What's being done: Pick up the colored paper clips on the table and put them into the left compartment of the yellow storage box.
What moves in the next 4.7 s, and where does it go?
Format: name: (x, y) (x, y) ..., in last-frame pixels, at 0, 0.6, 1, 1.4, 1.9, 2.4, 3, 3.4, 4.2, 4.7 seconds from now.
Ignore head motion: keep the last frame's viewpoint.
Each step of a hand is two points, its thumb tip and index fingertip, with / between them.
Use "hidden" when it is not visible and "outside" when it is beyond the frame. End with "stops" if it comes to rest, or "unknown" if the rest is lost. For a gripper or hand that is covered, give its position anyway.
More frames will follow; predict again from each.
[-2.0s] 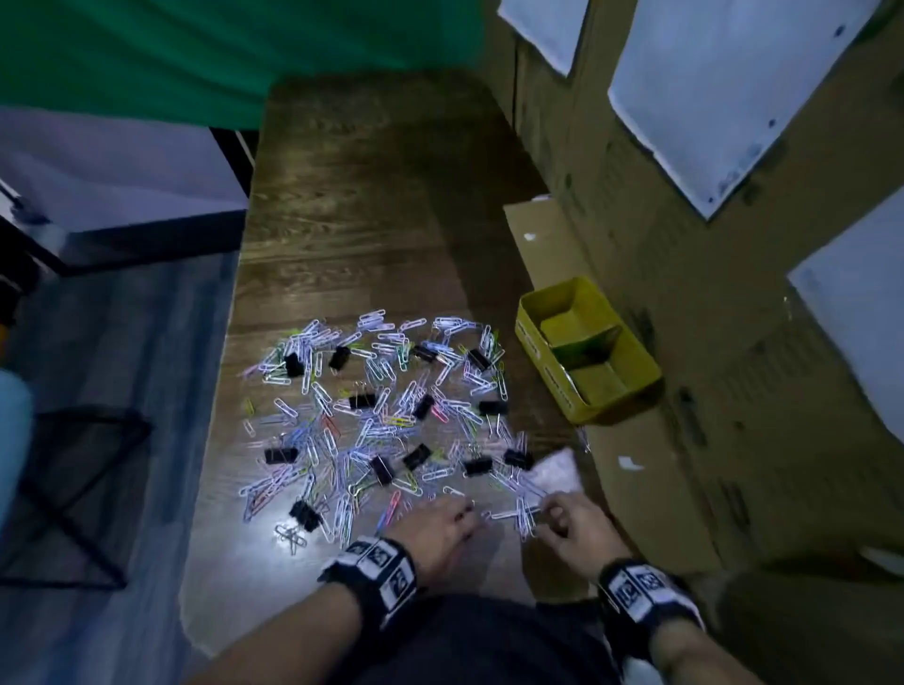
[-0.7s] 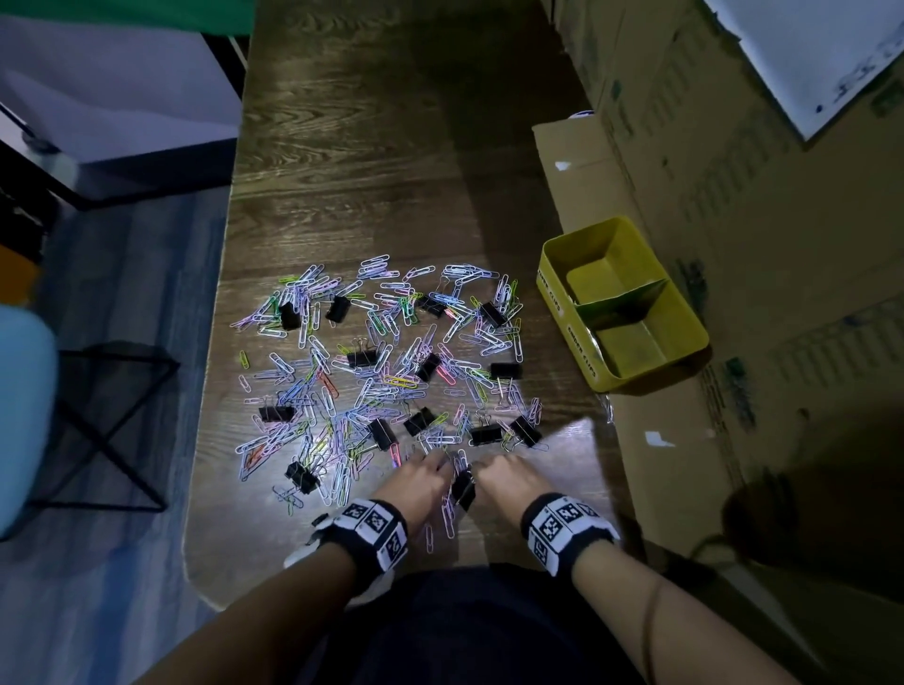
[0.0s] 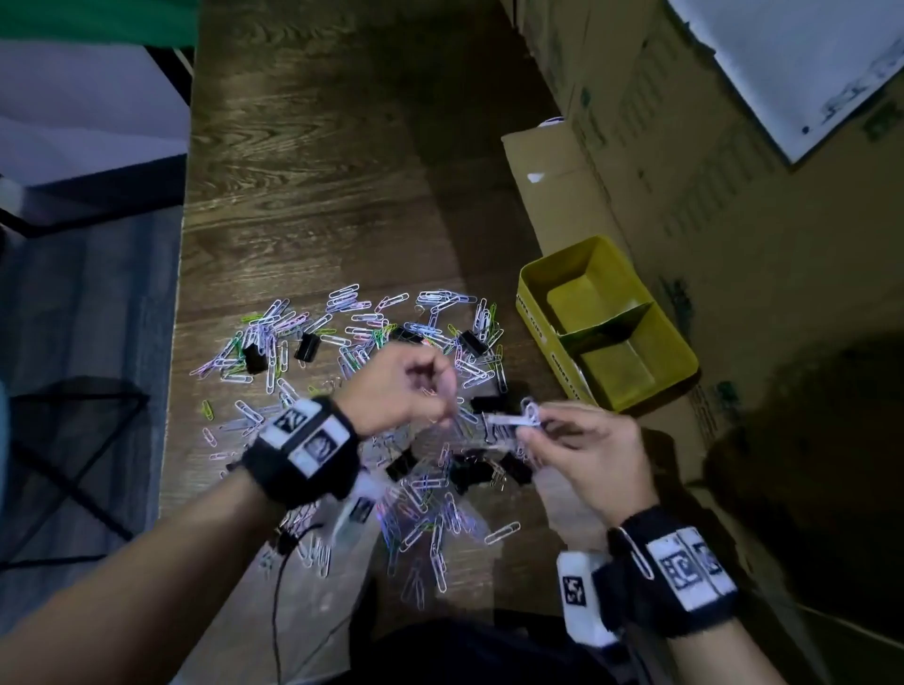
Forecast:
yellow storage box: (605, 328) (605, 328) (563, 308) (597, 299) (593, 310) stops
bunch of paper clips: (516, 417) (578, 264) (539, 317) (539, 317) (539, 317) (539, 317) (539, 317) (539, 317) hidden hidden
bunch of paper clips: hidden hidden hidden hidden hidden hidden (443, 509) (466, 483) (580, 263) hidden
left hand: (452, 416)/(447, 405) (548, 318)/(559, 317) (547, 348)/(553, 347) (529, 353)/(543, 346) (423, 605)/(421, 602) (421, 552)/(417, 513) (401, 528)/(411, 488) (389, 502)/(396, 475) (537, 295)/(548, 290) (488, 464)/(484, 435)
right hand: (524, 443)/(530, 416) (584, 270)/(588, 261) (567, 284)/(558, 275) (577, 338)/(562, 317) (458, 577)/(468, 567) (439, 566)/(443, 505) (454, 517)/(443, 486) (466, 499)/(459, 466) (572, 262)/(587, 232) (505, 352)/(503, 327)

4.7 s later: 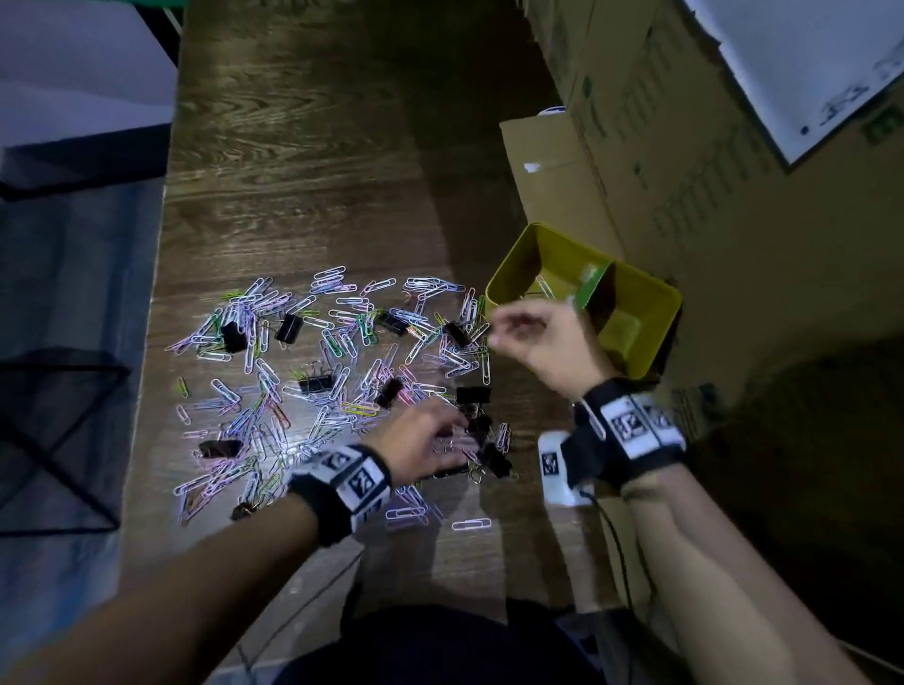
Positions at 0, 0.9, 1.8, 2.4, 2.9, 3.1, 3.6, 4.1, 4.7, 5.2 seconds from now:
black binder clip: (494, 460) (555, 402) (570, 405) stops
black binder clip: (451, 465) (471, 389) (453, 373) stops
black binder clip: (473, 394) (489, 379) (496, 376) stops
bunch of paper clips: hidden hidden hidden hidden (455, 465) (456, 463) (486, 437) (560, 295) (526, 298) hidden
left hand: (465, 456)/(463, 427) (474, 380)/(470, 384) (443, 432)/(463, 396) (457, 500)/(471, 442) (442, 472)/(457, 456) (437, 464)/(440, 446) (460, 358)/(465, 343) (524, 275)/(522, 263) (387, 464)/(392, 448) (410, 539)/(392, 471)
right hand: (487, 343)/(487, 317) (565, 406)/(555, 396) (462, 480)/(471, 426) (450, 529)/(475, 452) (481, 476)/(471, 472) (467, 472)/(470, 462) (484, 448)/(488, 437) (561, 293)/(570, 277) (515, 303)/(531, 279) (468, 383)/(468, 369)

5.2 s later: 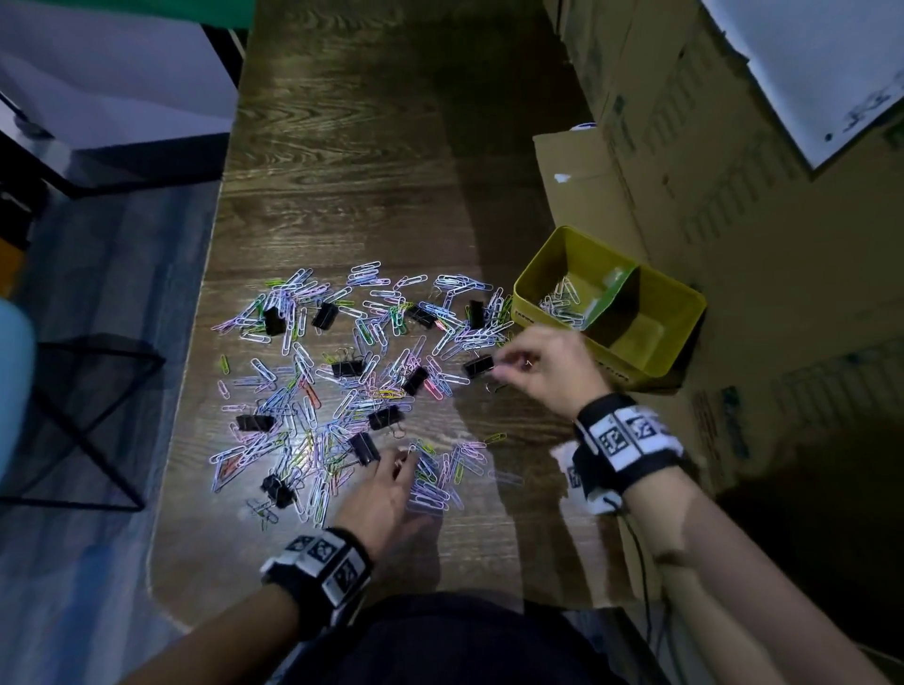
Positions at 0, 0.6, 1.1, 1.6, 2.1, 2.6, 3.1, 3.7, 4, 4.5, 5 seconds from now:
bunch of paper clips: hidden hidden (461, 460) (480, 433) (575, 306) (563, 274) hidden hidden hidden hidden hidden
bunch of paper clips: hidden hidden (443, 455) (438, 420) (546, 258) hidden hidden hidden hidden hidden hidden
left hand: (429, 520)/(415, 455) (453, 489)/(456, 443) (442, 478)/(444, 455) (436, 440)/(432, 426) (536, 279)/(538, 268) (502, 329)/(511, 333) (405, 477)/(422, 456) (441, 493)/(446, 451) (435, 505)/(446, 471) (437, 480)/(444, 448) (430, 500)/(436, 468)
right hand: (494, 369)/(496, 356) (468, 489)/(468, 441) (470, 470)/(467, 458) (480, 446)/(486, 425) (568, 312)/(580, 283) (562, 277)/(566, 262) (477, 444)/(475, 415) (471, 474)/(457, 448) (468, 482)/(464, 476) (481, 474)/(463, 452) (478, 478)/(462, 465)

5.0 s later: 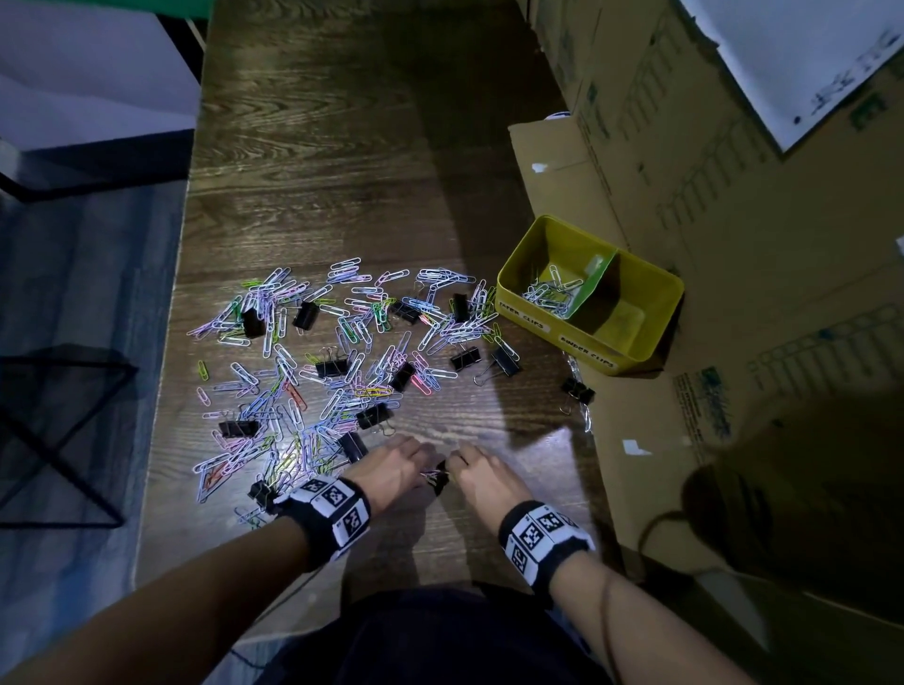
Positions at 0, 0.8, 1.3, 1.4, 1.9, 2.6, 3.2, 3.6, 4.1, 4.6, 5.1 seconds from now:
black binder clip: (373, 415) (373, 415) (373, 415) (373, 415) (373, 415) (373, 415) (390, 396) (382, 388) stops
black binder clip: (352, 446) (352, 446) (352, 446) (352, 446) (352, 446) (350, 457) (384, 409) (392, 407) stops
black binder clip: (264, 494) hidden hidden hidden hidden (278, 489) (248, 410) (264, 400) stops
black binder clip: (239, 428) (239, 428) (239, 428) (239, 428) (239, 428) (239, 428) (251, 405) (261, 381) stops
bunch of paper clips: (439, 476) (517, 329) (557, 246) (545, 260) hidden hidden hidden hidden hidden hidden hidden
left hand: (423, 496)/(428, 464) (510, 280)/(504, 284) (520, 263)/(535, 256) (507, 276)/(531, 263) (481, 294)/(494, 286) (275, 516)/(273, 480) (243, 430)/(240, 404) (225, 464)/(210, 441) (322, 488)/(315, 454) (344, 516)/(331, 468) (337, 498)/(343, 466)
right hand: (470, 471)/(453, 459) (515, 347)/(517, 340) (555, 254)/(557, 249) (543, 270)/(544, 260) (537, 275)/(522, 257) (366, 457)/(341, 442) (382, 412)/(383, 392) (407, 446)/(428, 436) (363, 487)/(381, 449) (364, 510)/(343, 436) (360, 484)/(343, 456)

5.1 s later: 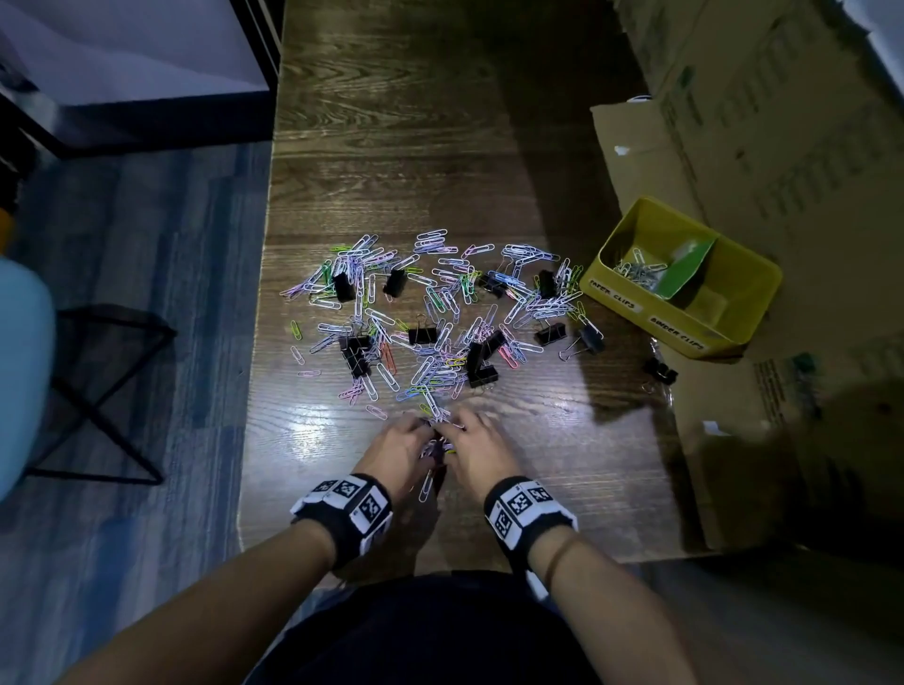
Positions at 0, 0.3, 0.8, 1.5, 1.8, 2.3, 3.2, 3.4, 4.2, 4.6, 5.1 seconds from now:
bunch of paper clips: hidden (444, 429) (471, 429) (712, 249) (709, 223) hidden hidden hidden hidden hidden hidden
bunch of paper clips: hidden (412, 438) (407, 409) (663, 223) hidden hidden hidden hidden hidden hidden hidden
bunch of paper clips: hidden hidden hidden hidden hidden hidden hidden hidden (452, 432) (478, 429) (627, 305)
bunch of paper clips: hidden hidden hidden hidden hidden hidden hidden hidden (430, 440) (418, 421) (585, 264)
left hand: (433, 459)/(434, 430) (419, 445)/(420, 428) (409, 415)/(421, 402) (665, 235)/(657, 233) (650, 236)/(651, 237) (465, 345)/(472, 343) (409, 443)/(397, 396) (438, 477)/(435, 433) (420, 441)/(442, 425) (418, 437)/(423, 416) (581, 280)/(588, 258)
right hand: (454, 447)/(435, 420) (466, 435)/(456, 426) (489, 430)/(488, 416) (713, 252)/(728, 225) (706, 228)/(709, 212) (636, 248)/(636, 236) (458, 474)/(457, 397) (466, 475)/(444, 425) (467, 449)/(463, 440) (487, 433)/(485, 417) (625, 316)/(642, 293)

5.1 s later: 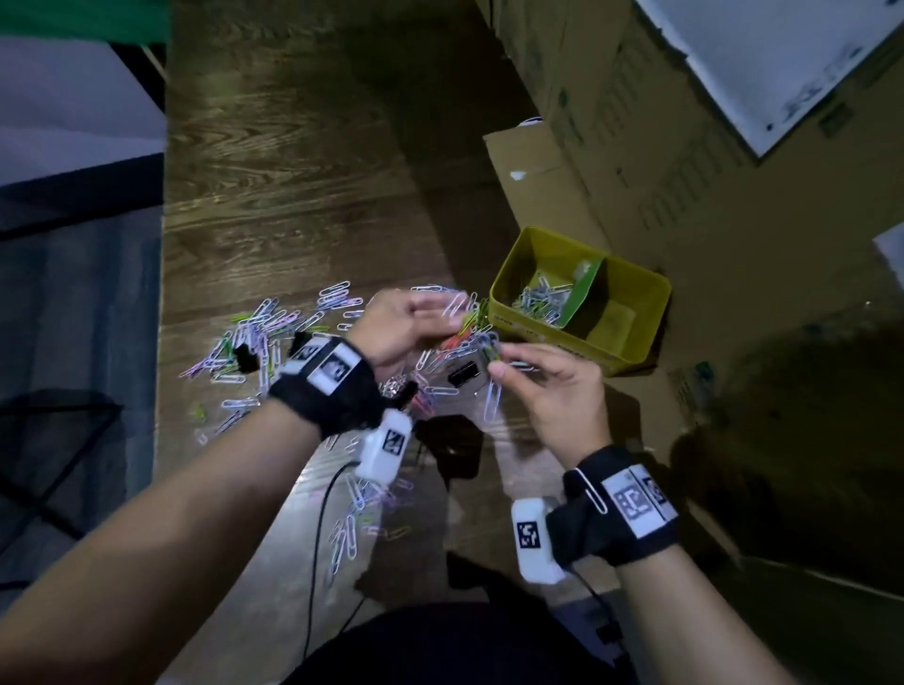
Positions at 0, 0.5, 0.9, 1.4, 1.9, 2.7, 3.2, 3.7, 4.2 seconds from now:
bunch of paper clips: (489, 360) (580, 254) hidden hidden hidden hidden hidden hidden hidden
bunch of paper clips: hidden hidden hidden hidden (378, 516) (363, 518) (359, 512) (396, 454) (552, 275)
bunch of paper clips: hidden hidden hidden hidden hidden hidden (340, 507) (328, 471) (509, 276)
left hand: (458, 331)/(464, 307) (534, 276)/(534, 261) (429, 337)/(440, 332) (371, 525)/(374, 491) (361, 536)/(374, 496) (346, 529)/(359, 487) (341, 519)/(338, 510) (327, 475)/(326, 463) (501, 289)/(498, 277)
right hand: (492, 370)/(499, 348) (569, 252)/(573, 238) (526, 283)/(522, 268) (392, 505)/(381, 489) (377, 550)/(382, 474) (364, 550)/(365, 482) (382, 511)/(373, 498) (407, 470)/(407, 447) (548, 300)/(563, 275)

